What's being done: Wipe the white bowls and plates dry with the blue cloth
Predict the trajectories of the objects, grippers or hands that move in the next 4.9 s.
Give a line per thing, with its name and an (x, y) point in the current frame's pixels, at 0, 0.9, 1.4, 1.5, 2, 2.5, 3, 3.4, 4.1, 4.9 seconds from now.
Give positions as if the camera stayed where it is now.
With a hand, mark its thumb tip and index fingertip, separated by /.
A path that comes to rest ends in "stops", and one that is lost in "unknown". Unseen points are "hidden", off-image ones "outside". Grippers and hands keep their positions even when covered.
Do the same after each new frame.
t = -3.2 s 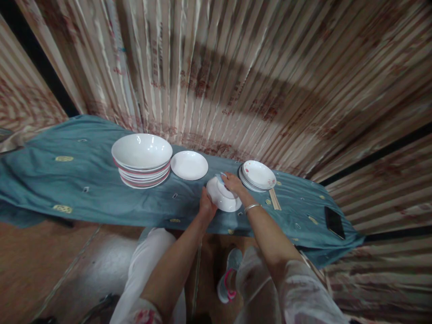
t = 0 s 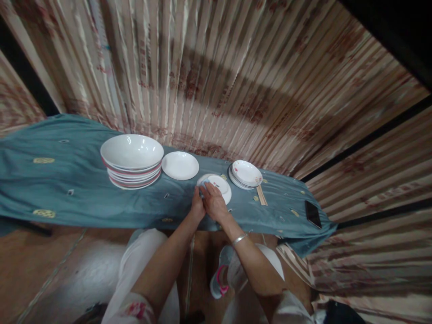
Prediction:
light blue cloth: (205, 186) (217, 183) (218, 193) (216, 195) (209, 194) (199, 182) (199, 179) (209, 182) (226, 187) (221, 198)
right hand: (205, 198)/(200, 187) (213, 188)/(216, 181) (216, 201)/(218, 190) (216, 202)/(217, 191) (213, 207)/(205, 195) (199, 193)/(195, 190) (201, 180)/(203, 179) unknown

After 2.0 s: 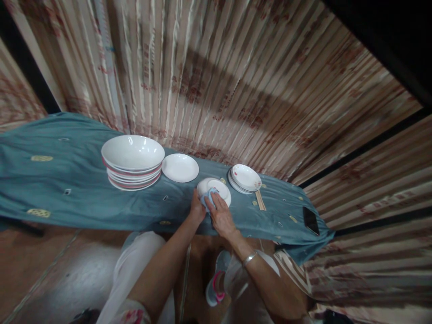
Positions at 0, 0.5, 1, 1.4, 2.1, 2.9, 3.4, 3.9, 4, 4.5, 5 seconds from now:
white floral dish: (214, 193) (215, 193) (214, 196) (214, 195) (214, 195) (214, 194) (215, 193) (216, 193) (216, 193) (223, 186) (234, 192)
light blue cloth: (209, 197) (198, 185) (198, 182) (209, 185) (225, 191) (220, 202) (208, 200) (207, 200) (208, 198) (225, 191) (258, 198)
right hand: (212, 211)/(205, 198) (199, 196)/(195, 193) (201, 183)/(202, 182) unknown

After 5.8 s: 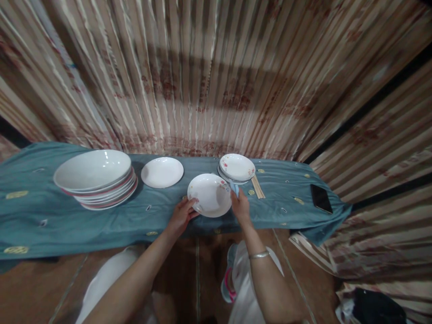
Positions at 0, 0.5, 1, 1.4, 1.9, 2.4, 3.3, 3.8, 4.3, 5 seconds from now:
white floral dish: (210, 195) (209, 196) (212, 196) (211, 197) (209, 194) (227, 171) (240, 163) stops
plain white dish: (162, 172) (162, 172) (162, 172) (162, 172) (162, 172) (162, 172) (162, 172) (162, 172) (162, 172) (174, 178)
light blue cloth: (234, 188) (220, 195) (204, 188) (196, 204) (233, 215) (241, 200) (240, 183) (235, 183) (222, 186) (192, 193)
left hand: (199, 199)/(198, 197) (194, 198)/(191, 191) (196, 201)/(191, 190) (195, 202)/(191, 192) (193, 201)/(189, 193) (214, 179)/(207, 172) (225, 166)/(225, 162) (229, 166)/(223, 161) (202, 182)/(198, 180) unknown
right hand: (232, 191)/(229, 187) (221, 199)/(220, 198) (204, 191)/(206, 182) (200, 205)/(194, 206) (234, 208)/(235, 215) (246, 189)/(241, 184) (249, 175)/(248, 173) (244, 176)/(245, 173) (230, 178)/(228, 175) (195, 182)/(191, 184)

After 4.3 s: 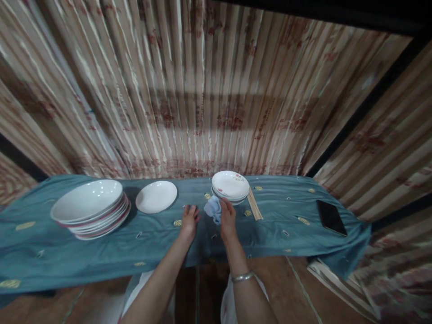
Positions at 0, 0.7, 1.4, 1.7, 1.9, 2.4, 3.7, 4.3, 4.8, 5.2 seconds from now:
plain white dish: (157, 196) (166, 202) (177, 210) (186, 221) (187, 220) (187, 215) (189, 220) (191, 219) (193, 220) (190, 221)
light blue cloth: (213, 209) (181, 218) (187, 214) (187, 224) (182, 229) (174, 229) (205, 213) (181, 231) (177, 214) (201, 206)
right hand: (219, 200)/(220, 197) (184, 207)/(180, 209) (190, 207)/(188, 206) (185, 217)/(186, 214) (184, 222)/(185, 215) (175, 233)/(168, 228) (200, 225)/(198, 216) (185, 243)/(173, 236) (177, 224)/(171, 213) (193, 220)/(192, 208)

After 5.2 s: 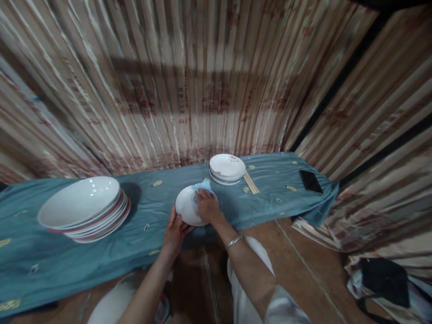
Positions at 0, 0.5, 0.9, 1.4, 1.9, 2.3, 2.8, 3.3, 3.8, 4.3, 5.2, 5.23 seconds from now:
light blue cloth: (203, 190) (206, 202) (190, 214) (182, 200) (199, 190) (207, 195) (201, 209) (189, 206) (206, 199) (202, 216) (183, 199) (183, 199)
right hand: (198, 204)/(194, 193) (207, 214)/(201, 208) (196, 223)/(184, 219) (184, 212)/(177, 201) (194, 204)/(192, 191) (205, 207)/(201, 199) (202, 222)/(195, 215) (190, 216)/(184, 208) (204, 208)/(199, 202) (207, 222)/(196, 222) (184, 210)/(177, 200) (184, 210)/(178, 199)

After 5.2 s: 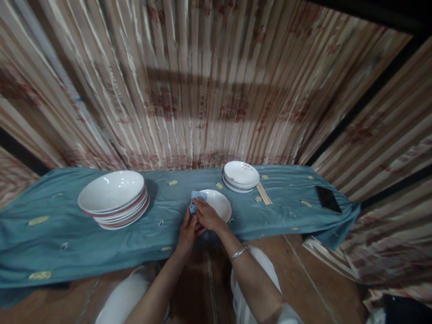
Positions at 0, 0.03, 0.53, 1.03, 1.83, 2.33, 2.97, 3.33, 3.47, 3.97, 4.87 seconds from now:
light blue cloth: (197, 200) (197, 199) (213, 190) (228, 201) (208, 220) (196, 209) (198, 198) (212, 193) (218, 194) (216, 208) (228, 223)
right hand: (198, 210)/(191, 200) (198, 210)/(192, 199) (207, 204)/(206, 191) (224, 211)/(220, 207) (212, 231)/(200, 222) (198, 221)/(189, 210) (197, 208)/(191, 198) (207, 207)/(203, 195) (210, 208)/(208, 195) (214, 217)/(210, 209) (229, 219)/(221, 223)

